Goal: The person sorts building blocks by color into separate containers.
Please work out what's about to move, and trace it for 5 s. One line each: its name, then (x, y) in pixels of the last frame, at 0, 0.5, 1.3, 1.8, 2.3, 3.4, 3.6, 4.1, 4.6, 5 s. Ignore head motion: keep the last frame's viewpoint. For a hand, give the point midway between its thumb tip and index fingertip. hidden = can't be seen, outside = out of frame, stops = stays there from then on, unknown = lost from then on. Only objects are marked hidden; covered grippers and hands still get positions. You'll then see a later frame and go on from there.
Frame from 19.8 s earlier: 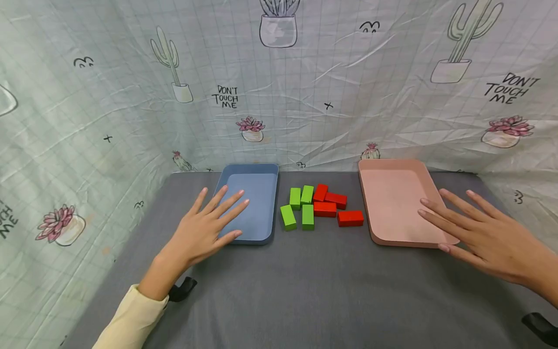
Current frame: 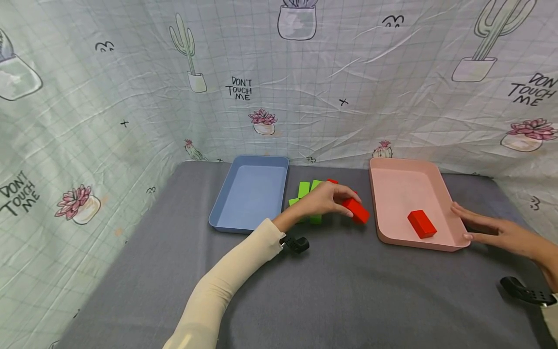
red rectangular block: (356, 210) (358, 209) (366, 207) (372, 207) (376, 208) (382, 209) (384, 211) (384, 212) (387, 214) (392, 215)
left hand: (354, 210) (354, 207) (362, 206) (368, 206) (370, 207) (376, 209) (378, 210) (379, 212) (383, 213) (386, 213)

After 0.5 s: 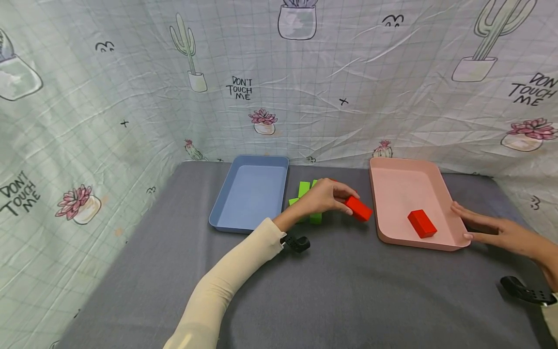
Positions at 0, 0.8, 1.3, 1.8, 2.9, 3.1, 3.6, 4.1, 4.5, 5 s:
red rectangular block: (358, 208) (366, 207) (372, 207) (376, 208) (382, 209) (385, 210) (384, 212) (387, 214) (392, 215) (394, 215)
left hand: (354, 207) (362, 205) (368, 206) (370, 207) (376, 209) (378, 210) (379, 212) (383, 213) (387, 213) (390, 213)

